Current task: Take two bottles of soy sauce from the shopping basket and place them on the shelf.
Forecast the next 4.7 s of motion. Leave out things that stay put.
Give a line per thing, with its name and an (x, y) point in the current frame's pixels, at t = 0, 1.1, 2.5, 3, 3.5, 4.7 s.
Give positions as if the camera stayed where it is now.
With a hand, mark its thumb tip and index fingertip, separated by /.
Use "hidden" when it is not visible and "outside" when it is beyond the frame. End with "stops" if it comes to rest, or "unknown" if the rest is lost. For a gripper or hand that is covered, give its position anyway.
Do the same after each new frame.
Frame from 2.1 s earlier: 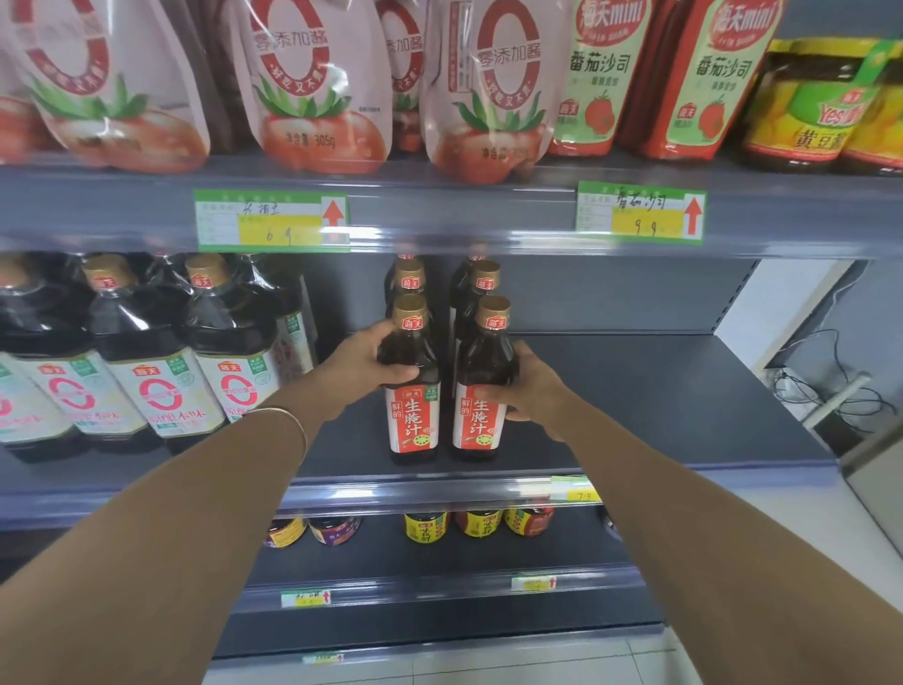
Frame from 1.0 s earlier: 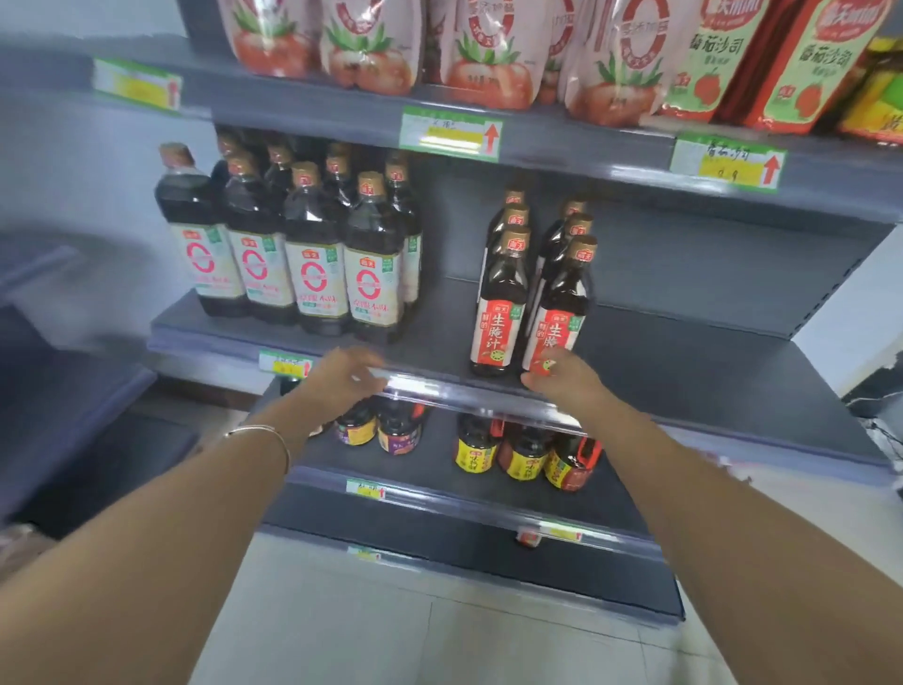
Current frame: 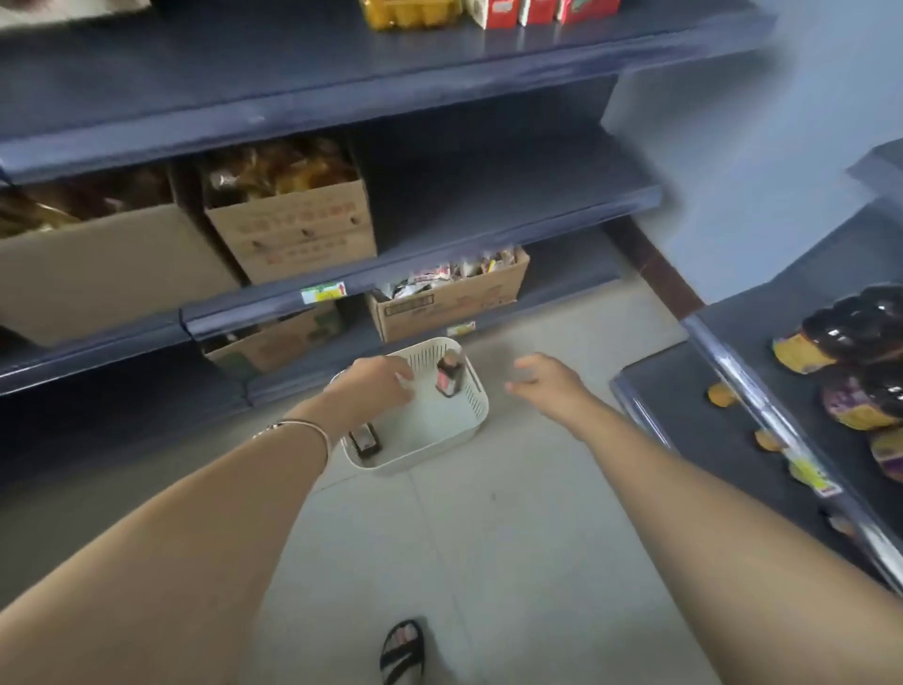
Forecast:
red-label soy sauce bottle with gold cap: (364, 436) (353, 421) (397, 352) (434, 305) outside hidden
red-label soy sauce bottle with gold cap: hidden (357, 388) (432, 337) (510, 315) outside hidden
left hand: (411, 394)/(416, 379) (343, 396)/(333, 377) (411, 351)/(405, 339) (471, 290)/(472, 271) outside unknown
right hand: (503, 385)/(513, 366) (367, 392)/(371, 372) (415, 337)/(430, 324) (496, 304)/(520, 281) outside unknown

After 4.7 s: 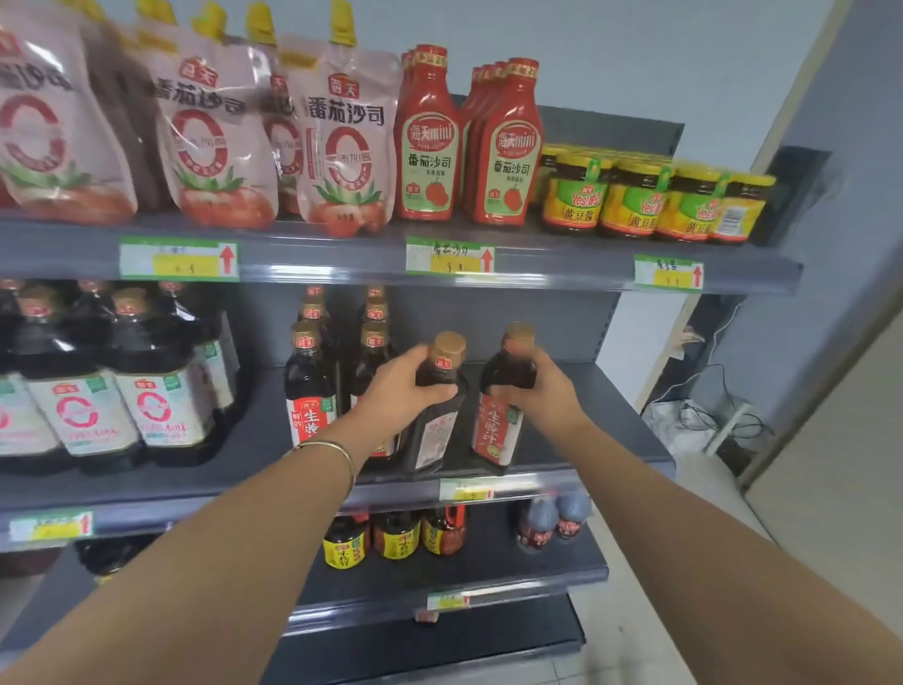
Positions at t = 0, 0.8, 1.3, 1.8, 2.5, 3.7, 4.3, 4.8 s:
red-label soy sauce bottle with gold cap: (435, 407) (434, 367) (431, 353) (435, 363) (456, 376) (431, 364) stops
red-label soy sauce bottle with gold cap: (504, 400) (467, 356) (466, 353) (466, 346) (470, 338) (420, 317) stops
left hand: (457, 389)/(451, 355) (446, 355)/(422, 331) (454, 359)/(406, 336) (442, 379)/(407, 344) (472, 405)/(440, 368) (455, 399)/(402, 369) (399, 424)/(348, 392) (394, 411)/(353, 384)
right hand: (492, 390)/(506, 361) (457, 354)/(460, 330) (454, 374)/(460, 354) (455, 365)/(464, 347) (453, 371)/(460, 357) (444, 380)/(443, 361) (426, 403)/(435, 386) (425, 401)/(435, 383)

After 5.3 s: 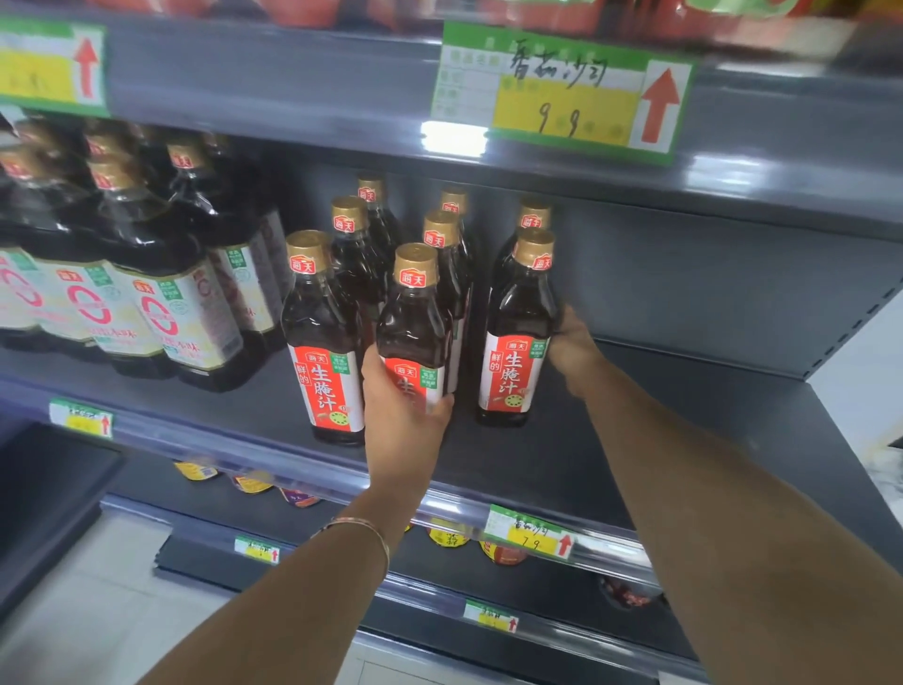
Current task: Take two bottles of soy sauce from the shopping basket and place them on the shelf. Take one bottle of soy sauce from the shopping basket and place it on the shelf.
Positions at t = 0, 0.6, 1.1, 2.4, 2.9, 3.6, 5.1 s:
red-label soy sauce bottle with gold cap: (413, 346) (411, 340) (410, 341) (428, 360) stops
left hand: (452, 393)/(409, 345) (450, 393)/(407, 342) (457, 392)/(400, 341) outside outside outside outside
right hand: (524, 315)/(527, 313) (527, 330)/(527, 319) (500, 399)/(516, 363) outside outside outside outside

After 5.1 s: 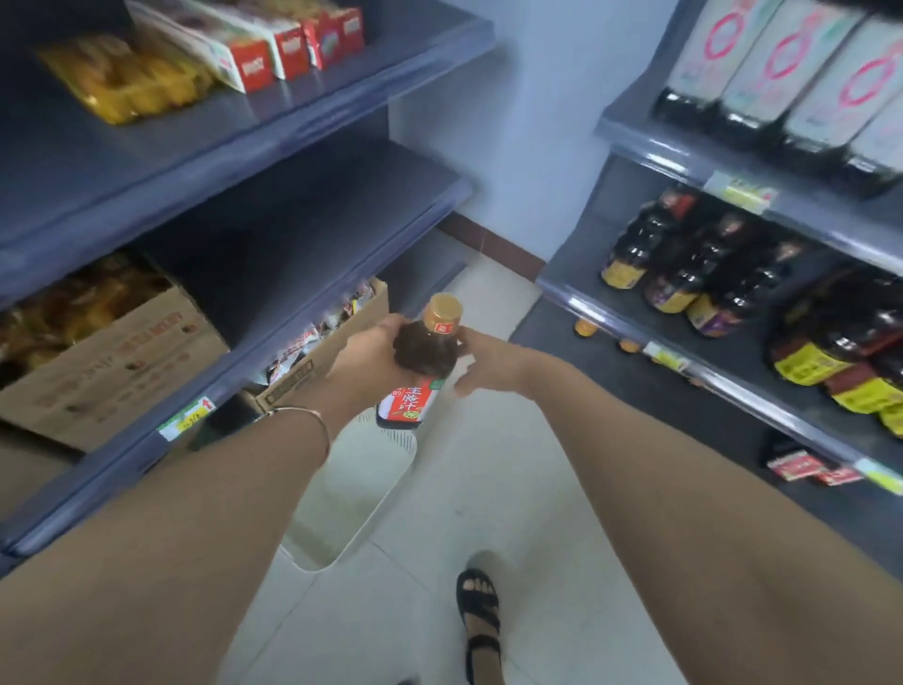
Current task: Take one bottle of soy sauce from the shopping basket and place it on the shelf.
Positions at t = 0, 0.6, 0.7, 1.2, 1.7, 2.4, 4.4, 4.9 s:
red-label soy sauce bottle with gold cap: (422, 363) outside outside outside outside outside outside outside
left hand: (438, 374)/(420, 320) outside outside outside outside outside outside outside
right hand: (449, 397)/(434, 339) outside outside outside outside outside outside outside

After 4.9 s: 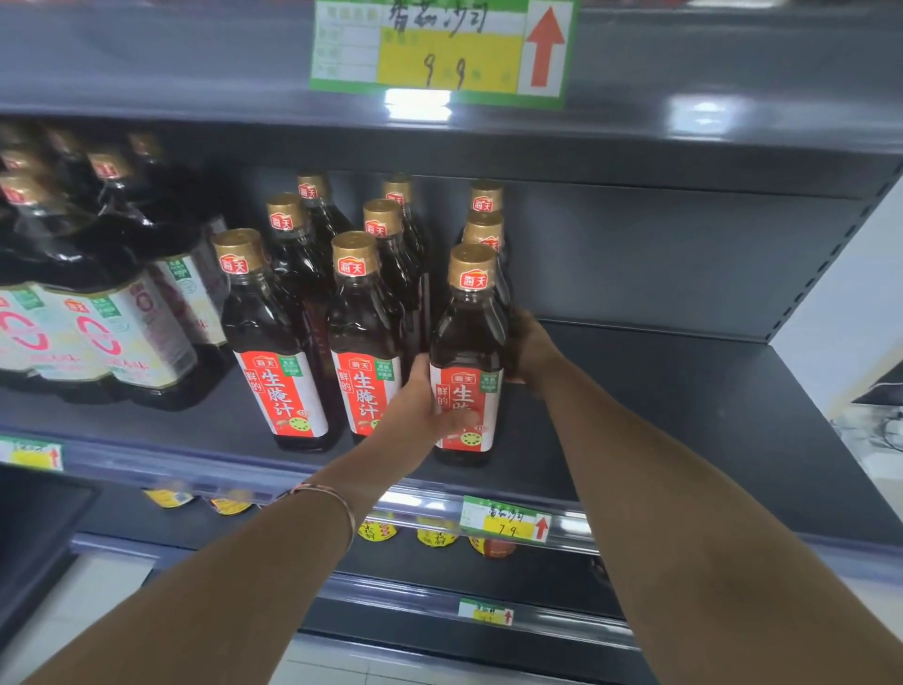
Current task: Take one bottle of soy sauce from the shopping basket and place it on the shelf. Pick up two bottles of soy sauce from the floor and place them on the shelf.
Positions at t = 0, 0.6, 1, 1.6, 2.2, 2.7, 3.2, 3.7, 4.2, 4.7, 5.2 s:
red-label soy sauce bottle with gold cap: (274, 353) (274, 353) (301, 332) (343, 318) (358, 316) (367, 318) (374, 304) (374, 304) (374, 304) hidden hidden
red-label soy sauce bottle with gold cap: (365, 346) (365, 346) (386, 343) (436, 334) (448, 334) (452, 335) (448, 321) (448, 321) (448, 321) hidden hidden
left hand: (480, 416)/(453, 363) (352, 418)/(343, 428) (312, 413)/(227, 345) (325, 379)/(270, 337) (325, 384)/(271, 337) (306, 415)/(234, 334) (312, 459)/(316, 425) (366, 617)/(383, 584) outside outside outside
right hand: (499, 323)/(495, 319) (527, 393)/(536, 396) (326, 410)/(407, 378) (355, 414)/(419, 395) (356, 416)/(417, 395) (356, 425)/(432, 391) (372, 465)/(403, 439) (440, 611)/(460, 617) outside outside outside

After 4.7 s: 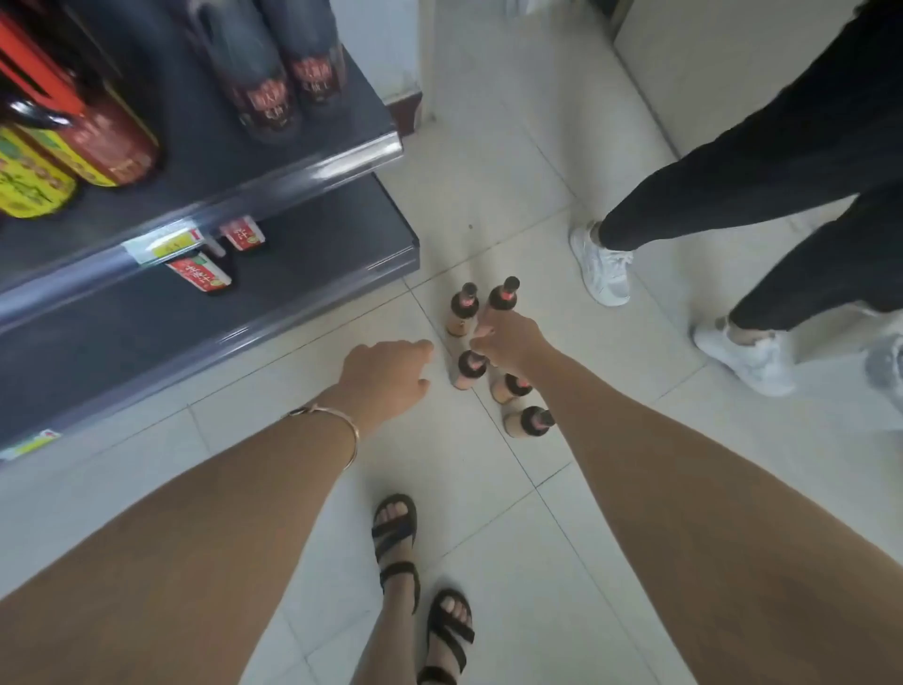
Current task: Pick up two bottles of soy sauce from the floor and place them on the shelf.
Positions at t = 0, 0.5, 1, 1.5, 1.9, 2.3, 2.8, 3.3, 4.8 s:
orange-label soy sauce bottle with black cap: (461, 312) (461, 312) (461, 309) (458, 312) (430, 331) (443, 349) (422, 290) (338, 27) outside
orange-label soy sauce bottle with black cap: (467, 369) (467, 369) (467, 369) (467, 369) (467, 369) (467, 367) (471, 312) (467, 55) outside
left hand: (424, 368)/(425, 348) (444, 324)/(444, 315) (455, 315)/(452, 288) (467, 312)/(457, 299) (442, 335)/(433, 322) (451, 352)/(446, 335) (440, 282)/(430, 264) outside unknown
right hand: (475, 342)/(474, 342) (478, 305)/(481, 298) (467, 295)/(467, 285) (485, 303)/(477, 290) (498, 362)/(469, 338) (466, 371)/(463, 354) (463, 297)/(470, 291) outside unknown

